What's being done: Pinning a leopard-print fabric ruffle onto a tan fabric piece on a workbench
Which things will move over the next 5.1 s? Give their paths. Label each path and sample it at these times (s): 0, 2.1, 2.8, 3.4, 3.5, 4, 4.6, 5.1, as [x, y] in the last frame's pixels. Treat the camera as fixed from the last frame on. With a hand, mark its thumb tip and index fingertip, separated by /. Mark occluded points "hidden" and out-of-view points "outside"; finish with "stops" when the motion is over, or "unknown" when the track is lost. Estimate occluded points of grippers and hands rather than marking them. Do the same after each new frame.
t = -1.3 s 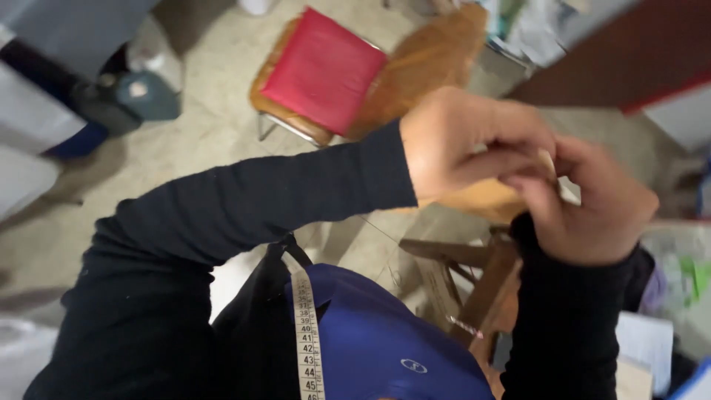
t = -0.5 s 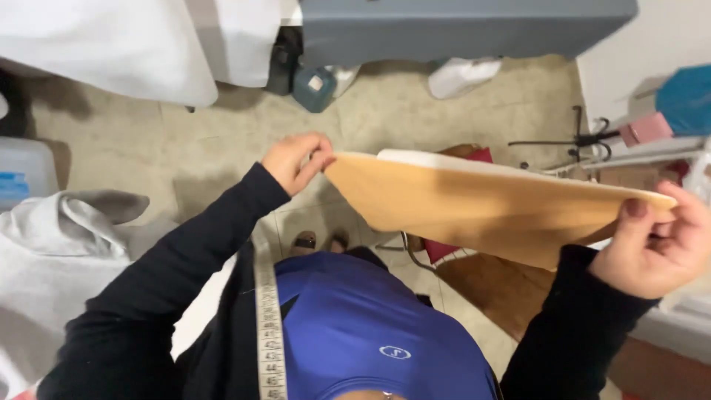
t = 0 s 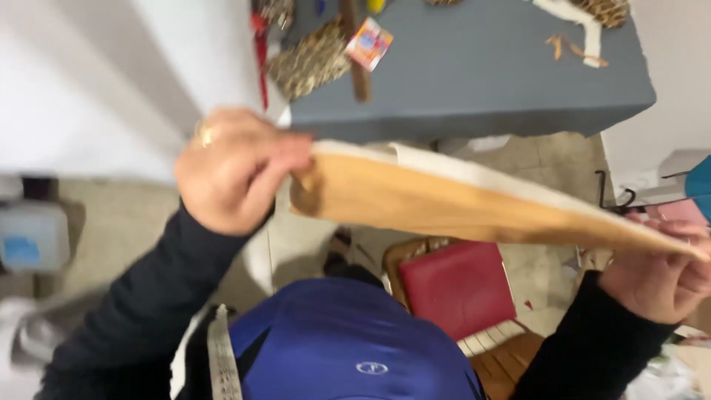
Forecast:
tan fabric panel with white lining: [478, 202] [351, 4] [340, 23] [351, 22] [351, 20] [348, 20] outside outside
left hand: [313, 143]/[318, 141] [377, 15]/outside [380, 61]/[343, 26] [345, 113]/[331, 123] [347, 105]/[339, 121] [342, 103]/[342, 117] [407, 64]/[395, 36] [392, 83]/[396, 59]
right hand: [631, 233]/[631, 223] [352, 7]/outside [418, 23]/outside [473, 2]/[473, 12] [469, 7]/[471, 19] [469, 7]/[483, 18] [376, 25]/[356, 6] [347, 42]/[322, 10]

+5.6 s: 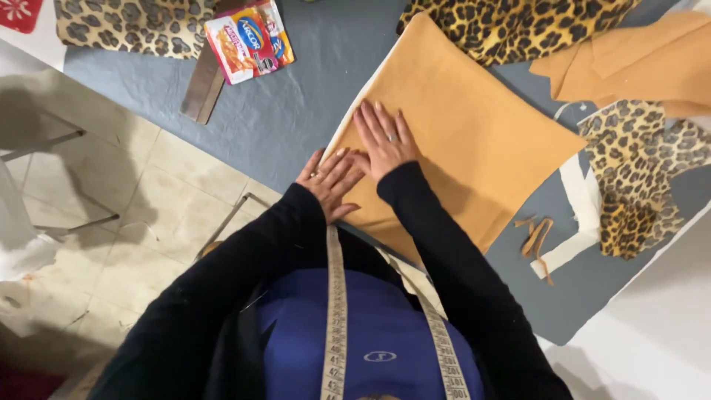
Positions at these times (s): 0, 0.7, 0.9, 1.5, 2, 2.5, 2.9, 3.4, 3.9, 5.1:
tan fabric panel with white lining: [450, 139] [433, 161] [433, 165] [416, 180] [416, 180] [416, 180] [416, 180] [416, 180] [416, 180] [413, 175]
leopard-print ruffle strip: [522, 24] [522, 24] [522, 24] outside [570, 2] [499, 124] [505, 145] [507, 151] [537, 44] [525, 31]
left hand: [361, 208]/[362, 168] [374, 130]/[367, 97] [373, 124]/[373, 122] outside [522, 54]/[521, 49] [460, 98]/[445, 22] [507, 134]/[528, 85] [475, 160]/[482, 115] [446, 1]/outside [421, 16]/[419, 9]
right hand: [349, 156]/[357, 111] [415, 44]/[421, 24] [424, 30]/[430, 27] [499, 1]/outside [556, 8]/outside [474, 167]/[472, 164] [510, 144]/[550, 132] [548, 147]/[567, 151] [623, 115]/[636, 123] [465, 60]/[461, 48]

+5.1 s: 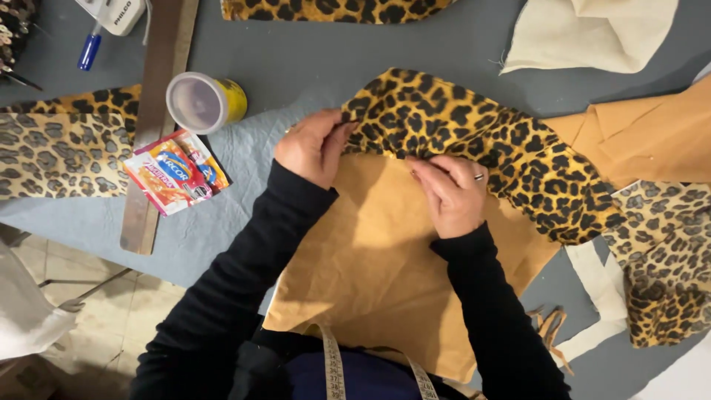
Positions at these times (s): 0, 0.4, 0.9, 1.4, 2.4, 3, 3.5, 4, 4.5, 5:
leopard-print ruffle strip: [489, 142] [475, 141] [469, 137] [469, 135] [458, 126] [449, 121] [451, 118] [456, 124] [455, 119] [447, 111]
left hand: [356, 128]/[352, 120] [350, 122]/[335, 107] [344, 133]/[332, 117] [343, 142]/[332, 122] [338, 135]/[330, 139] [346, 145]/[336, 124] [341, 142]/[328, 127] [336, 146]/[328, 126] [336, 141]/[325, 122] [331, 136]/[309, 109]
right hand: [419, 171]/[412, 159] [415, 175]/[398, 162] [399, 241]/[378, 235] unknown

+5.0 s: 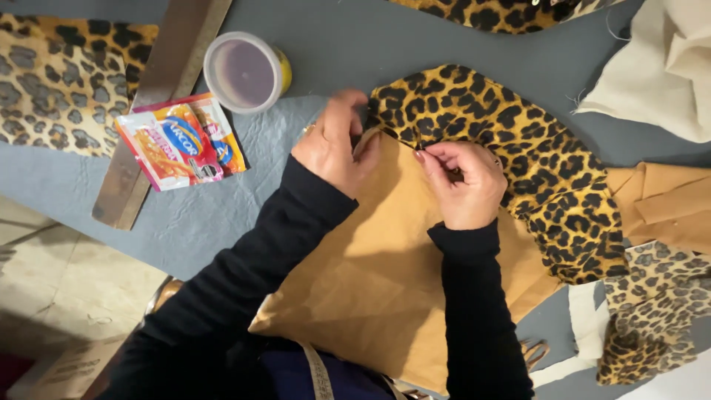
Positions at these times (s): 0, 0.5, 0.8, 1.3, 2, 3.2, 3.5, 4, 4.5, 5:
tan fabric panel with white lining: [398, 261] [391, 277] [386, 280] [387, 277] [387, 280] [362, 285] [365, 279] [362, 290] [359, 292] [379, 279]
leopard-print ruffle strip: [522, 144] [521, 142] [531, 135] [516, 127] [516, 142] [501, 137] [523, 95] [529, 129] stops
left hand: [378, 138]/[363, 103] [416, 219]/[408, 155] [420, 221]/[415, 154] [406, 225]/[410, 156] [405, 221]/[411, 157] [391, 215]/[388, 157] [371, 161]/[358, 115] [359, 182]/[359, 180] [360, 177]/[359, 174] [401, 206]/[397, 199]
right hand: [421, 151]/[430, 149] [424, 150]/[429, 148] [437, 152]/[440, 148] [514, 143]/[546, 135] [448, 179]/[452, 166] [460, 101]/[485, 95] [512, 108]/[543, 92] [400, 189]/[405, 189] [403, 188]/[409, 201] [419, 183]/[419, 195]

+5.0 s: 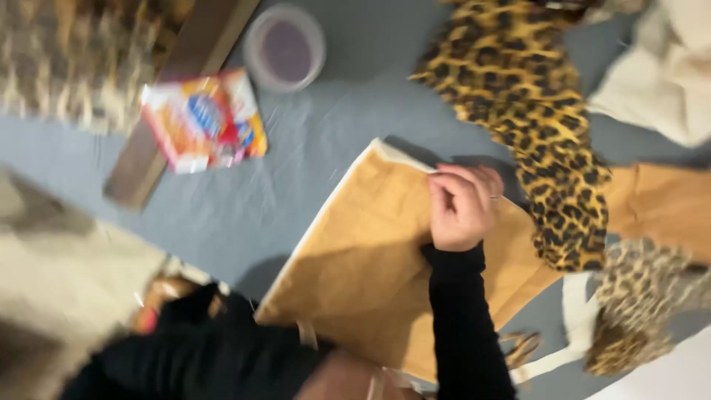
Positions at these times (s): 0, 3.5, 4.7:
tan fabric panel with white lining: [394, 261] [434, 265] [440, 262]
right hand: [431, 168]/[431, 180] [435, 164]/[437, 169] [574, 222]/[566, 211]

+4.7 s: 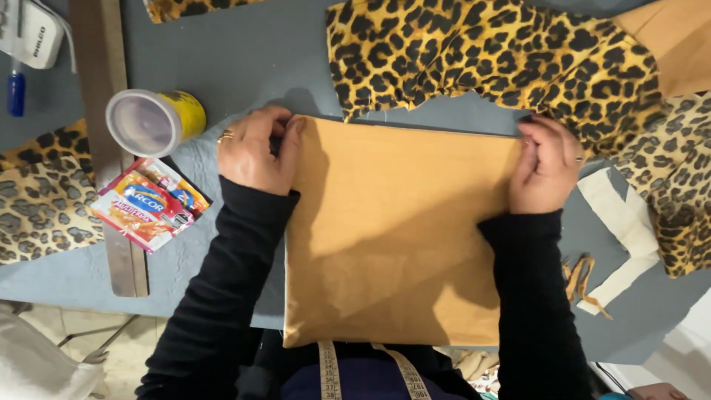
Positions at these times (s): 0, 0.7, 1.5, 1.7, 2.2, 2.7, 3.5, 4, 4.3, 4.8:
tan fabric panel with white lining: [400, 233] [409, 240] [379, 236] [379, 235] [383, 238] stops
left hand: [300, 121]/[288, 115] [293, 261]/[279, 251] [261, 252]/[242, 244] [264, 249]/[245, 247] [265, 247]/[246, 251] stops
right hand: [532, 136]/[521, 127] [546, 220]/[555, 213] [509, 223]/[526, 220] [511, 222]/[527, 218] [519, 224]/[530, 217] stops

